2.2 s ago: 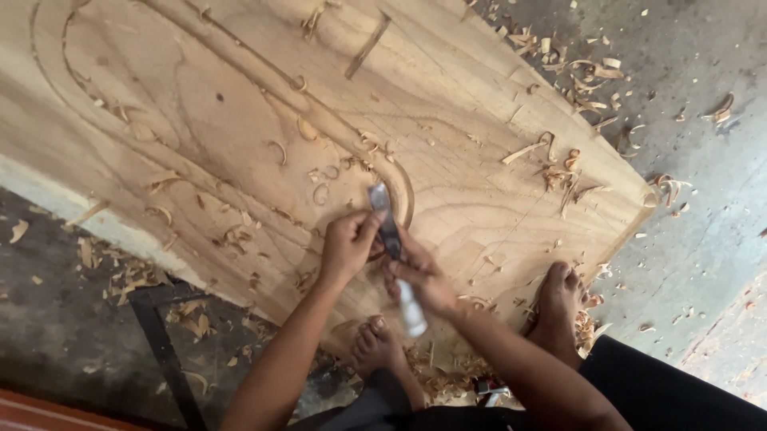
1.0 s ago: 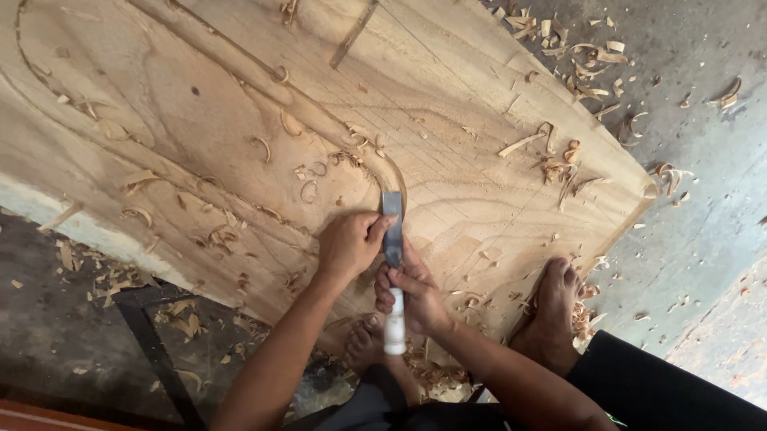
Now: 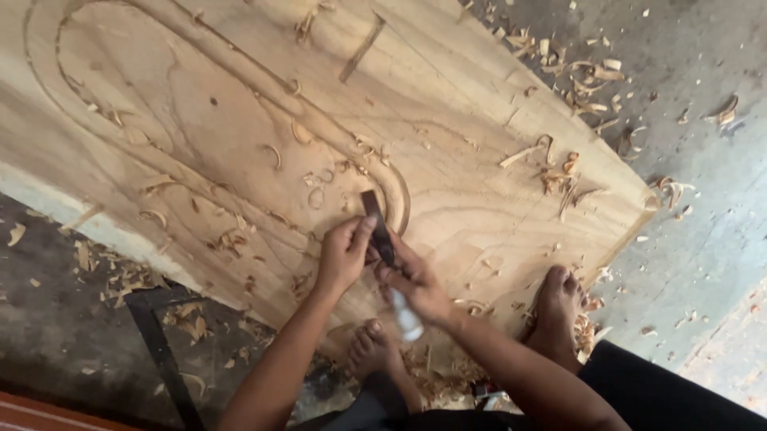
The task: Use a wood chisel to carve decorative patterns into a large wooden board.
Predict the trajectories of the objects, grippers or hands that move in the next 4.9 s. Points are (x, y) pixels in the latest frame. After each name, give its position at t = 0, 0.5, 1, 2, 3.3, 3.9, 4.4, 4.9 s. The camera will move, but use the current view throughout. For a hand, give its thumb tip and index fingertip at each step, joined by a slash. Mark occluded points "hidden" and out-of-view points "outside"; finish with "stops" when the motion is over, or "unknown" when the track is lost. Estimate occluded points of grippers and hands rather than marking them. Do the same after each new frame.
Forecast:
wood chisel with white handle: (389, 263) (380, 298) (389, 281) (377, 288) (384, 271) (397, 253) (409, 254) (365, 278)
left hand: (370, 213)/(378, 227) (387, 236)/(375, 250) (389, 225)/(381, 238) (397, 253)/(373, 262) (398, 230)/(377, 248) (394, 214)/(379, 238) (363, 198)/(346, 163) (390, 249)/(366, 248)
right hand: (378, 271)/(378, 221) (377, 292)/(386, 254) (386, 280)/(397, 237) (371, 288)/(391, 251) (378, 273)/(393, 231) (389, 251)/(390, 208) (401, 262)/(428, 217) (359, 278)/(385, 243)

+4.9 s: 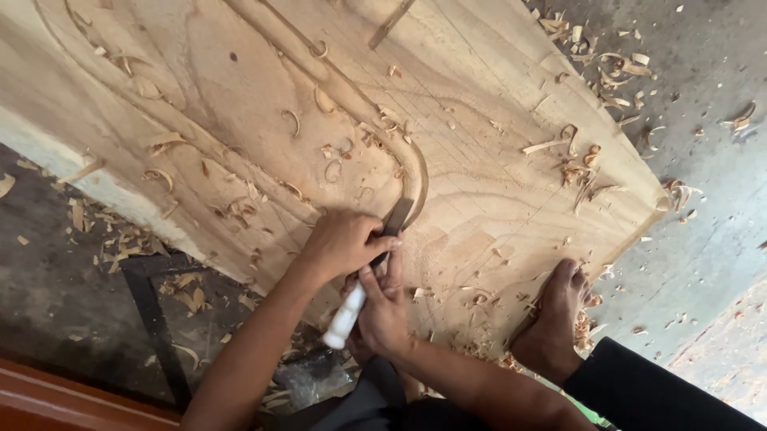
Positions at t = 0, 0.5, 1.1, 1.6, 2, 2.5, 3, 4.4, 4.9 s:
wood chisel with white handle: (369, 272) (359, 275) (374, 278) (383, 267) (396, 245) (375, 269) (383, 268) (376, 224) (382, 265)
left hand: (398, 244)/(373, 240) (390, 247)/(365, 246) (399, 242)/(371, 248) (404, 235)/(378, 242) (401, 213)/(392, 219) (399, 237)/(370, 242) (403, 230)/(377, 239) (351, 179)/(356, 190) (398, 233)/(373, 238)
right hand: (363, 271)/(392, 236) (354, 273)/(386, 240) (365, 275)/(392, 238) (375, 271)/(396, 231) (384, 253)/(399, 206) (364, 274)/(392, 234) (375, 272)/(393, 230) (370, 240)/(368, 187) (383, 263)/(389, 229)

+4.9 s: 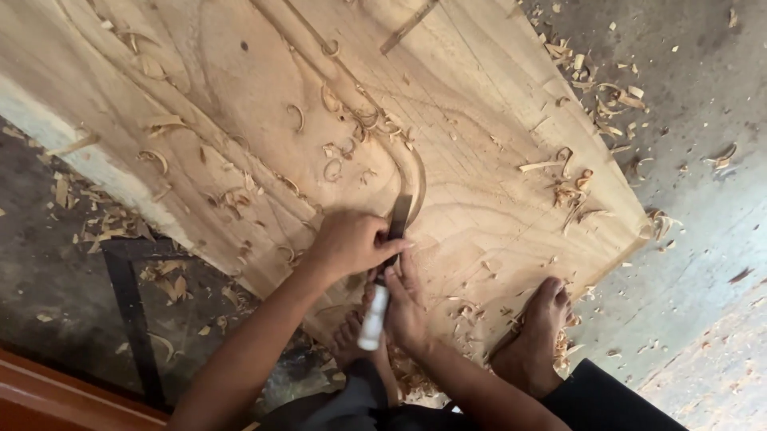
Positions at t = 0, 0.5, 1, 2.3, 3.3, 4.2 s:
wood chisel with white handle: (387, 271) (382, 268) (390, 260) (403, 255) (389, 276) (384, 267)
left hand: (408, 240)/(381, 242) (408, 238)/(376, 243) (412, 230)/(380, 239) (415, 224)/(386, 240) (399, 233)/(381, 236) (381, 209)/(384, 213)
right hand: (388, 269)/(396, 236) (382, 265)/(393, 234) (390, 261)/(399, 226) (400, 257)/(402, 222) (403, 259)/(389, 250) (384, 260)/(380, 232)

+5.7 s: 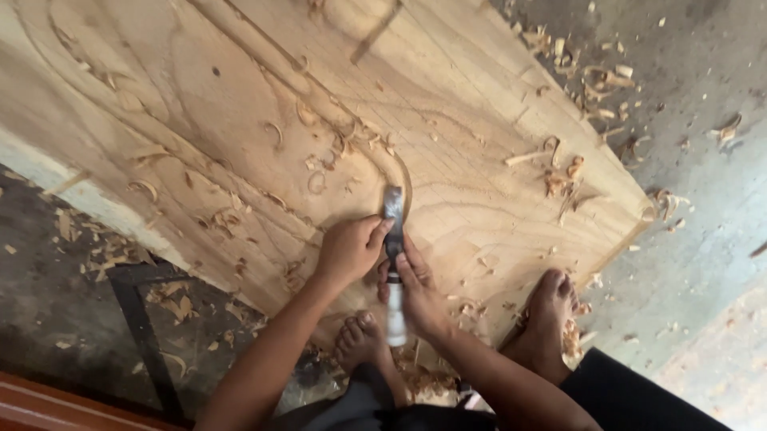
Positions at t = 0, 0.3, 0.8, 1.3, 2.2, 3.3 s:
wood chisel with white handle: (394, 265) (395, 263) (395, 244) (401, 250) (395, 254) (390, 263)
left hand: (382, 213)/(379, 226) (394, 218)/(383, 228) (376, 203)/(377, 222) (394, 205)/(385, 221) (385, 211)/(378, 224) (409, 223)/(381, 232)
right hand: (393, 258)/(388, 227) (403, 251)/(400, 223) (397, 234)/(380, 212) (409, 240)/(402, 213) (400, 246)/(396, 217) (397, 252)/(394, 226)

